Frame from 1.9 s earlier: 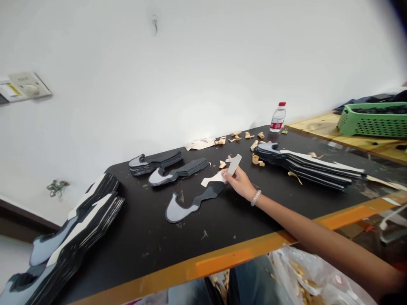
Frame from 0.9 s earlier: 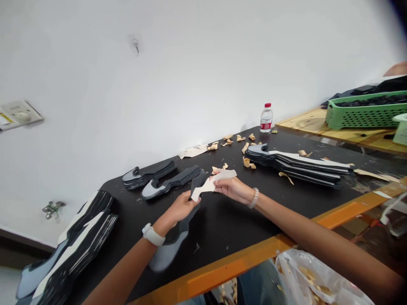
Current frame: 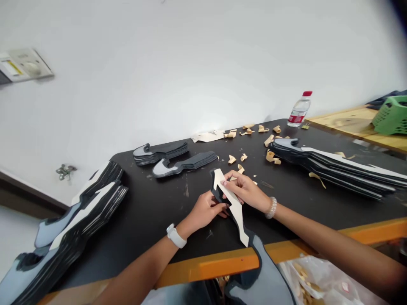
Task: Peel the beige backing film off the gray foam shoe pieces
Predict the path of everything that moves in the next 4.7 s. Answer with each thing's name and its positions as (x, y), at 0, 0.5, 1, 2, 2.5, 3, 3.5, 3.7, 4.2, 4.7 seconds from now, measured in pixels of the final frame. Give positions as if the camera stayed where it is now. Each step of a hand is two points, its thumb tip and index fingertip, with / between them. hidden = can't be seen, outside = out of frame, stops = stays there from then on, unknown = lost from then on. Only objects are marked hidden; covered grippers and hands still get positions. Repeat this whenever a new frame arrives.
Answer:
gray and black foam shoe piece: (245, 237) (247, 241) (249, 240) (249, 246) (252, 248) (258, 247) (252, 236) (251, 233) (245, 226) (247, 229)
white shaped strip: (234, 206) (235, 208) (233, 209) (234, 212) (237, 213) (239, 211) (236, 209) (236, 207) (226, 202) (227, 203)
left hand: (232, 205)/(226, 199) (220, 194)/(223, 191) (221, 198)/(221, 194) (216, 188)/(219, 195) (216, 190)/(220, 197) (220, 192)/(222, 200) (219, 192)/(221, 188) (218, 192)/(220, 189) (208, 185)/(209, 183) (207, 185)/(209, 186)
right hand: (223, 183)/(225, 183) (222, 184)/(225, 180) (221, 185)/(225, 181) (220, 190)/(226, 188) (220, 189)/(229, 188) (221, 191)/(229, 189) (218, 186)/(225, 182) (218, 185)/(219, 176) (219, 191)/(217, 178) (218, 194)/(219, 188)

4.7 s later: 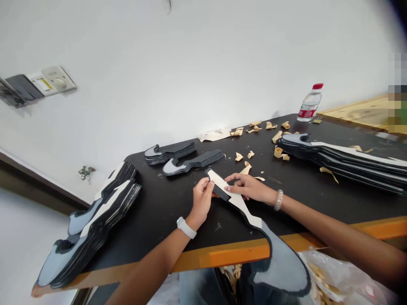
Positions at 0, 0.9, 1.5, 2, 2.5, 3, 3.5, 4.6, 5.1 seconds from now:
gray and black foam shoe piece: (256, 223) (248, 222) (242, 217) (239, 217) (237, 211) (232, 203) (234, 203) (245, 227) (247, 229)
white shaped strip: (235, 197) (230, 195) (227, 190) (226, 189) (226, 185) (229, 177) (233, 178) (231, 198) (232, 200)
left hand: (214, 181)/(216, 182) (224, 185)/(225, 190) (222, 185)/(223, 189) (225, 188)/(225, 189) (236, 200)/(230, 187) (241, 209)/(235, 196) (241, 213)/(237, 203) (229, 189)/(231, 197) (230, 190)/(231, 201)
right hand: (226, 189)/(226, 184) (225, 187)/(225, 188) (227, 184)/(235, 193) (227, 185)/(234, 192) (226, 182)/(234, 189) (234, 170)/(235, 176) (240, 167)/(238, 163) (230, 184)/(226, 182) (231, 185)/(230, 184)

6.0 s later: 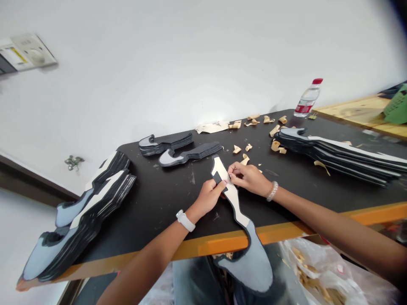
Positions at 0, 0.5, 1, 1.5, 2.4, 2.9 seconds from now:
gray and black foam shoe piece: (240, 219) (234, 213) (227, 216) (216, 225) (319, 102) hidden
white shaped strip: (230, 191) (223, 185) (217, 186) (219, 197) (342, 110) hidden
left hand: (228, 181)/(228, 189) (221, 176)/(221, 179) (216, 172)/(217, 170) (222, 178)/(223, 179) (224, 180)/(227, 179) (232, 185)/(230, 180)
right hand: (231, 177)/(230, 175) (233, 173)/(233, 172) (237, 165)/(236, 165) (235, 177)/(225, 169) (362, 128)/(355, 110) unknown

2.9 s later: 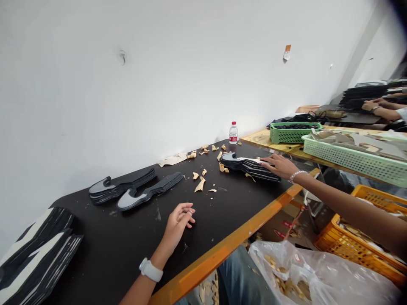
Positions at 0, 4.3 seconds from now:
gray and black foam shoe piece: (150, 191) (172, 224)
left hand: (193, 210)/(193, 206) (184, 225)/(189, 212)

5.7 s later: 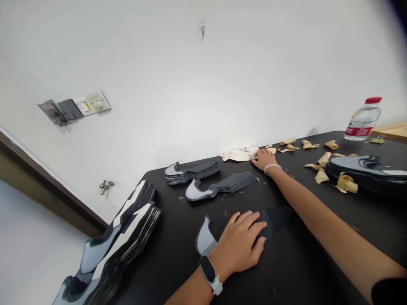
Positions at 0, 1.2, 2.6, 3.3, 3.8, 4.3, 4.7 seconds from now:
white shaped strip: (240, 155) (245, 158) (239, 149) (240, 170) (238, 191) (247, 191) (249, 196)
right hand: (252, 158)/(256, 156) (261, 160)/(261, 159) (252, 155)/(251, 158) (264, 174)/(254, 165) (265, 211)/(254, 198) (266, 211)/(258, 215) (267, 210)/(261, 214)

